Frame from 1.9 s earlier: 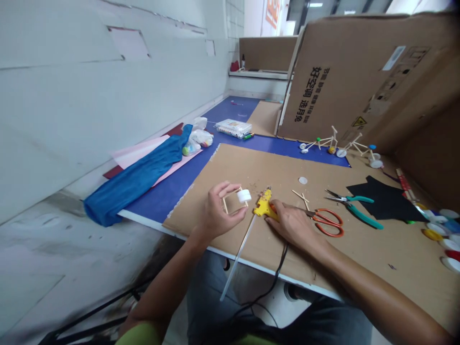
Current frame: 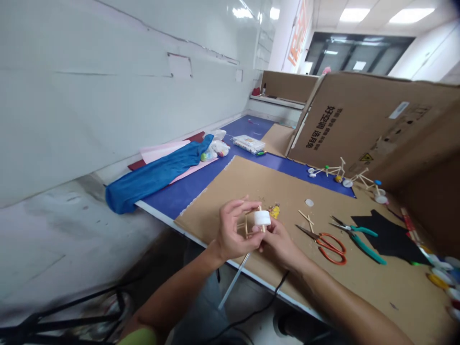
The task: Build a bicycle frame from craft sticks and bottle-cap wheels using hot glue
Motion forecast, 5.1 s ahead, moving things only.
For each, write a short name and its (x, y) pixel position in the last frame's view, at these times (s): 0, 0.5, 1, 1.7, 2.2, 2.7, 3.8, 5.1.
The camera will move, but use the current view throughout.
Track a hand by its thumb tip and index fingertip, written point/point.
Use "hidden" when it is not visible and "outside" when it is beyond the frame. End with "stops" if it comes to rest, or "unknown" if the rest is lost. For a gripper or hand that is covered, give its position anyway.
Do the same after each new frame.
wooden stick bicycle frame with white bottle-cap wheel: (252, 224) (253, 226) (254, 224) (252, 197) stops
left hand: (264, 233)/(245, 205) (264, 235)/(248, 208) (265, 233)/(252, 206) (257, 203)/(259, 185) stops
right hand: (250, 230)/(253, 229) (248, 234)/(256, 230) (250, 235)/(255, 229) (274, 195)/(276, 195) (261, 197)/(262, 194) (261, 198)/(259, 192) (260, 199)/(258, 193) (276, 210)/(279, 203)

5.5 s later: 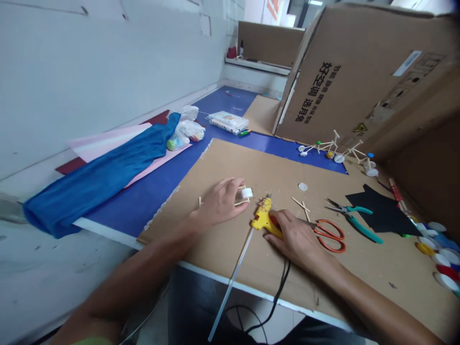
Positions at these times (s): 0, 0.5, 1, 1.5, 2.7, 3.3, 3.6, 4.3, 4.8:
yellow hot glue gun: (263, 218) (271, 217) (290, 202) (277, 200) (276, 198) (276, 198) (276, 198) (285, 201) (272, 213)
right hand: (270, 235)/(269, 220) (279, 229)/(274, 215) (286, 215)/(287, 203) (278, 210)/(277, 212) (276, 209)/(281, 213) (275, 209)/(280, 214) (276, 209)/(281, 214) (282, 212)/(283, 200) (278, 211)/(276, 198)

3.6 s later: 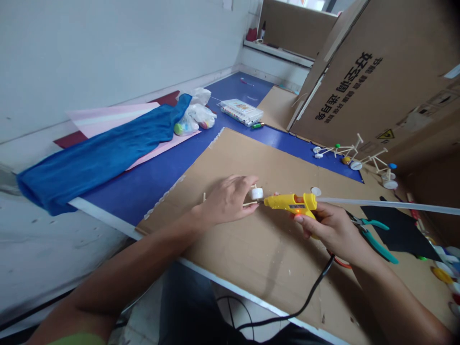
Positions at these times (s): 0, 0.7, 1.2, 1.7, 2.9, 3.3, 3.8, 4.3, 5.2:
wooden stick bicycle frame with white bottle-cap wheel: (247, 196) (247, 194) (248, 195) (245, 196) (243, 197) (242, 198) (239, 202) (233, 205) (226, 207)
yellow hot glue gun: (293, 203) (300, 208) (284, 217) (285, 209) stops
left hand: (254, 200)/(259, 181) (252, 199)/(256, 180) (253, 200)/(256, 181) (254, 201)/(256, 182) (254, 204)/(256, 182) (252, 204)/(255, 183) (244, 208)/(251, 188) (240, 211)/(245, 191) (216, 222)/(223, 195)
right hand: (293, 216)/(295, 221) (297, 219)/(298, 205) (291, 217)/(289, 202) (258, 194)/(257, 184) (256, 195)/(256, 185) (253, 197)/(253, 186) (259, 199)/(252, 186) (250, 209)/(240, 201) (250, 208)/(240, 202)

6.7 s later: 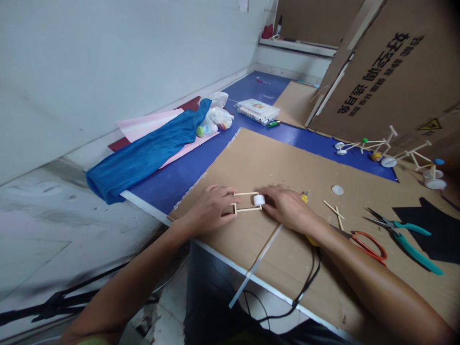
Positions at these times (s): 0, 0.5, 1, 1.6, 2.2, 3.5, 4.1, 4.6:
left hand: (232, 212)/(239, 205) (232, 211)/(239, 204) (232, 211)/(240, 209) (233, 212)/(240, 204) (232, 212)/(239, 194) (233, 212)/(239, 194) (233, 213)/(239, 196) (233, 213)/(239, 200)
right hand: (266, 203)/(258, 198) (266, 203)/(257, 198) (266, 202)/(258, 198) (266, 203)/(257, 199) (266, 203)/(257, 198) (265, 204)/(257, 198) (252, 212)/(245, 205) (244, 209)/(241, 208)

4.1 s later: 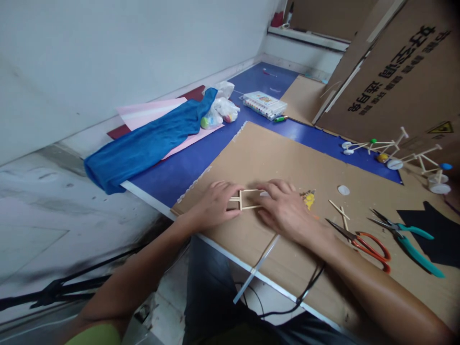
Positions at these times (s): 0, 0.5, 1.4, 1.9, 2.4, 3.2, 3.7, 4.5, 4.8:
right hand: (258, 209)/(251, 201) (250, 205)/(247, 204) (249, 206)/(249, 207) (250, 207)/(249, 207) (273, 197)/(270, 188) (310, 229)/(311, 220) (286, 207)/(281, 191) (275, 201)/(266, 198) (274, 200)/(265, 197)

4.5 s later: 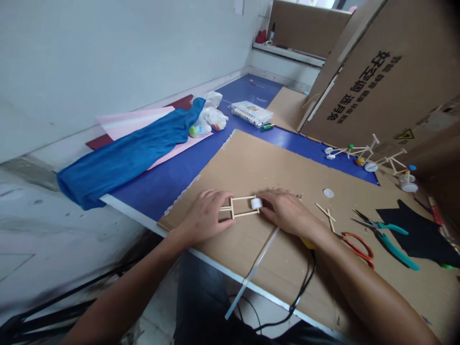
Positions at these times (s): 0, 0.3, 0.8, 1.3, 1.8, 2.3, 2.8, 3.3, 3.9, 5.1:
yellow hot glue gun: (298, 228) (298, 228) (298, 228) (298, 228) (298, 228) (292, 218) (325, 212) (266, 224) stops
right hand: (265, 207)/(255, 204) (263, 207)/(254, 204) (263, 206)/(255, 205) (263, 207)/(254, 204) (296, 220)/(295, 209) (292, 231)/(301, 223) (319, 227)/(315, 225) (262, 240)/(257, 233) (260, 234)/(259, 240) (260, 235)/(265, 245)

